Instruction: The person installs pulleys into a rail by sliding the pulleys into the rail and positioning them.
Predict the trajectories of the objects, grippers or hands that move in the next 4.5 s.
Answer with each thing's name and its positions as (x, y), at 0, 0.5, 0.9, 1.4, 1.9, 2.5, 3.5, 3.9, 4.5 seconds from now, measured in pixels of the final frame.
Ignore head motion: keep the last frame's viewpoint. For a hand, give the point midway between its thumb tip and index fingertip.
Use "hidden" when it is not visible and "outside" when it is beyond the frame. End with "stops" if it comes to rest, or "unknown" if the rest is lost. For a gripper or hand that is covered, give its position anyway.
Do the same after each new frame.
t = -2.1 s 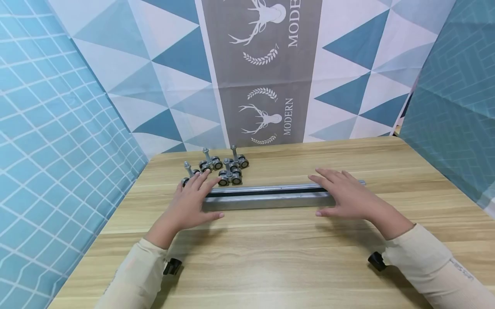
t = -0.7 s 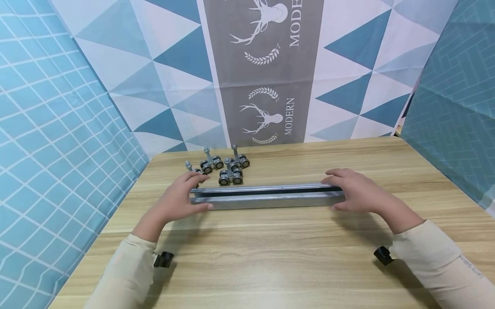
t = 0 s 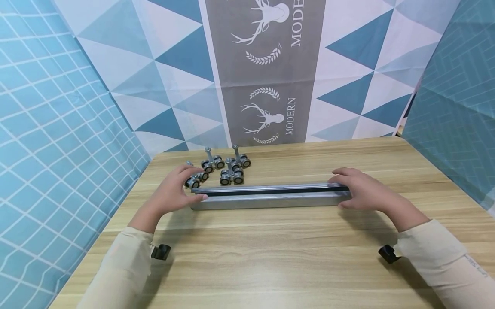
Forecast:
left hand: (199, 184) (195, 181) (189, 178) (186, 176) (185, 174) (185, 170) stops

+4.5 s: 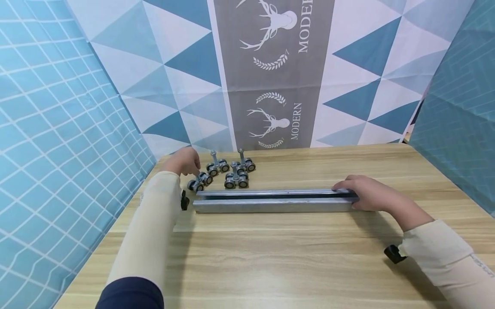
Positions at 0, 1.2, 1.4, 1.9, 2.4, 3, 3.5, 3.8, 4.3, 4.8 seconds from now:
metal four-wheel pulley with bolt: (200, 180) (182, 191) (180, 193) (179, 199) (182, 202) (188, 202) (192, 201) (193, 200) (199, 198) (204, 197)
left hand: (193, 172) (173, 181) (171, 182) (169, 191) (171, 194) (175, 193) (179, 192) (182, 192) (186, 189) (192, 190)

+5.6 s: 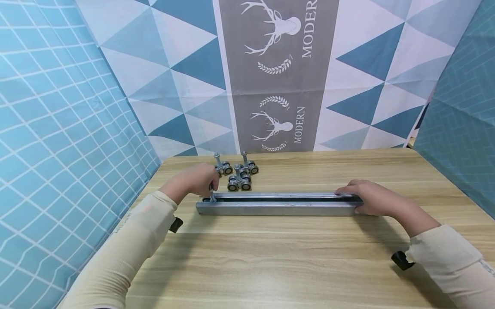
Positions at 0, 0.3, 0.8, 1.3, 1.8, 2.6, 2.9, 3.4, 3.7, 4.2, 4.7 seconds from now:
metal four-wheel pulley with bolt: (213, 199) (213, 199) (217, 199) (221, 199) (226, 198) (233, 199) (236, 198) (242, 199) (245, 198) (250, 199) (255, 198)
left hand: (204, 192) (206, 191) (208, 191) (210, 188) (215, 188) (223, 187) (227, 190) (234, 190) (237, 191) (241, 188) (248, 190)

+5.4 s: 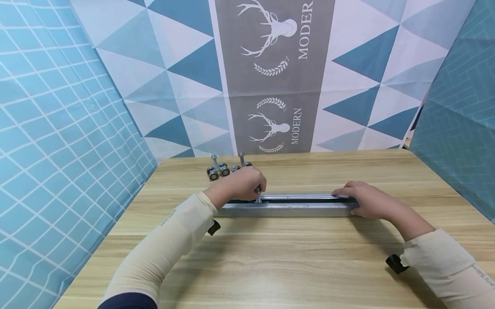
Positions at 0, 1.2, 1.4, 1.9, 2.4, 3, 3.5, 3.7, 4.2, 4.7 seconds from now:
metal four-wheel pulley with bolt: (258, 200) (268, 200) (270, 200) (274, 201) (279, 200) (285, 200) (289, 200) (291, 200) (296, 200) (298, 200)
left hand: (252, 193) (267, 194) (267, 194) (272, 193) (276, 194) (281, 193) (285, 192) (288, 193) (292, 192) (295, 193)

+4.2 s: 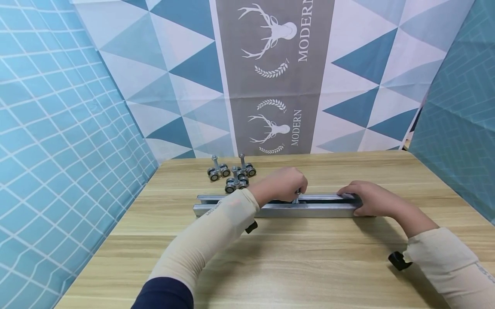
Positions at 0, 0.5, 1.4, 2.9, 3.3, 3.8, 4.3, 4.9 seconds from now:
metal four-wheel pulley with bolt: (295, 201) (298, 201) (302, 200) (311, 200) (313, 201) (314, 201) stops
left hand: (292, 192) (295, 194) (299, 193) (309, 193) (311, 193) (312, 191) (314, 192) (318, 193)
right hand: (345, 206) (344, 206) (345, 206) (354, 205) (357, 206) (362, 207) (365, 208) (366, 206)

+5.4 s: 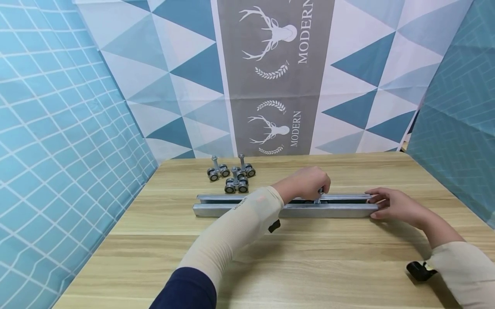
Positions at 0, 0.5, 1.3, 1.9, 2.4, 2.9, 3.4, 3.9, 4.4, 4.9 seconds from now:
metal four-wheel pulley with bolt: (318, 201) (319, 201) (321, 200) (327, 200) (332, 200) (338, 200) (342, 200) (346, 200) (348, 200) (352, 200)
left hand: (317, 193) (321, 193) (323, 190) (330, 191) (337, 190) (343, 190) (347, 191) (351, 190) (353, 190) (358, 191)

